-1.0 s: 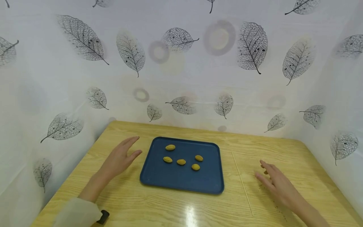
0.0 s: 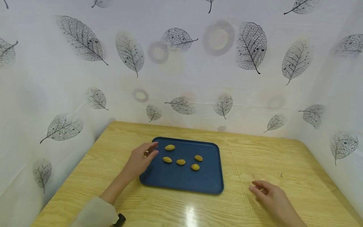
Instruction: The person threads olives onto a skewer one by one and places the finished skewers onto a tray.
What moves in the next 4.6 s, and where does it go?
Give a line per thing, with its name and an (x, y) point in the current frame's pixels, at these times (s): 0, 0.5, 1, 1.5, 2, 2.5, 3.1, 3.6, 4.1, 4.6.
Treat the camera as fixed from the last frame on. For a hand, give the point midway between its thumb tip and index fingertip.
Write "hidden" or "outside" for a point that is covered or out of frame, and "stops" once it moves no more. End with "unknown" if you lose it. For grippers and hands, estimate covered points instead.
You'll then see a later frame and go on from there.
thin wooden skewer: (241, 182) (241, 182) (241, 182) (242, 183) (240, 184) (240, 183) (240, 182) (251, 173) (249, 167) (237, 165)
left hand: (158, 148) (161, 146) (163, 146) (165, 147) (167, 148) (169, 148) (170, 148) (168, 146) (165, 142) (168, 141)
right hand: (251, 186) (248, 191) (245, 196) (246, 198) (249, 200) (250, 200) (253, 200) (258, 191) (257, 177) (246, 175)

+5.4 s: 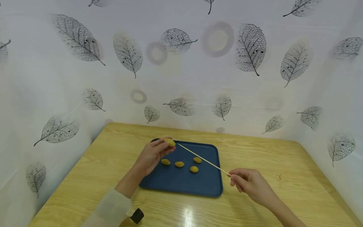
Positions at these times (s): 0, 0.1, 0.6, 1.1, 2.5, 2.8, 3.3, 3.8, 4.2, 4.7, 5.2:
thin wooden skewer: (213, 165) (212, 165) (210, 167) (209, 168) (205, 166) (205, 166) (206, 166) (205, 166) stops
yellow-green olive: (170, 143) (170, 143) (171, 144) (172, 144) (176, 145) (176, 145) (177, 147) (178, 148) stops
left hand: (170, 141) (170, 141) (171, 143) (173, 143) (176, 143) (177, 144) (179, 147) (179, 148) stops
right hand: (229, 178) (228, 178) (226, 178) (225, 181) (220, 181) (219, 180) (220, 181) (218, 180) (218, 180) (216, 179) (215, 179)

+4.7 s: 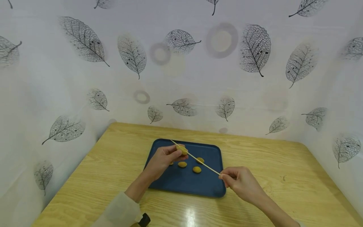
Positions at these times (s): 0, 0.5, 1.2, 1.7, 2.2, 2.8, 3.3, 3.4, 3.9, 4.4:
thin wooden skewer: (206, 166) (205, 166) (206, 166) (205, 166) (205, 165) (204, 165) (203, 165) (202, 165) (201, 164) (198, 164)
right hand: (219, 179) (217, 179) (216, 178) (215, 178) (215, 177) (213, 177) (210, 175) (209, 175) (208, 174) (205, 174)

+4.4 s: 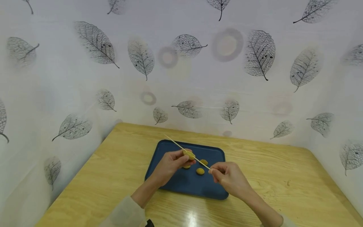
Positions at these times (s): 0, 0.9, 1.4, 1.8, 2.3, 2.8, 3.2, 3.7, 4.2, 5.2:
yellow-green olive: (189, 154) (191, 157) (192, 157) (193, 158) (194, 158) (194, 158) (194, 159) (195, 160) stops
left hand: (191, 155) (194, 156) (195, 158) (196, 159) (196, 158) (196, 159) (197, 160) stops

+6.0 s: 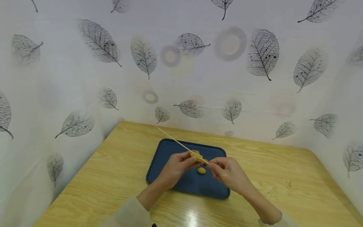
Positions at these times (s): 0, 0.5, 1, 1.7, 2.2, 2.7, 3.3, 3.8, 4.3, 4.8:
thin wooden skewer: (198, 156) (198, 157) (197, 157) (198, 157) (202, 156) (211, 160) (226, 167) (233, 171) stops
yellow-green olive: (196, 156) (198, 157) (200, 160) (202, 162) (205, 161) (216, 165) (232, 174) (239, 178) stops
left hand: (198, 156) (200, 157) (202, 160) (204, 161) (198, 158) (177, 150) (167, 152) (171, 159) (173, 161) (175, 163)
right hand: (207, 169) (208, 170) (207, 170) (207, 170) (211, 169) (224, 175) (239, 182) (247, 186) stops

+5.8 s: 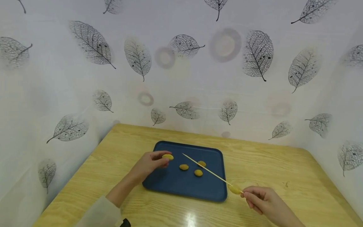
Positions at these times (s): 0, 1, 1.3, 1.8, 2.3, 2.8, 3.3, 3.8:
thin wooden skewer: (227, 183) (221, 186) (221, 186) (221, 186) (221, 187) (220, 186) (217, 185) (216, 184)
yellow-green olive: (235, 189) (229, 192) (229, 192) (230, 192) (229, 193) (228, 192) (226, 191) (225, 191)
yellow-green olive: (168, 157) (172, 159) (172, 160) (172, 159) (174, 162) stops
left hand: (169, 157) (175, 159) (175, 159) (175, 159) (177, 161) stops
right hand: (243, 196) (238, 198) (238, 198) (238, 199) (238, 200) (236, 199) (234, 198) (232, 197)

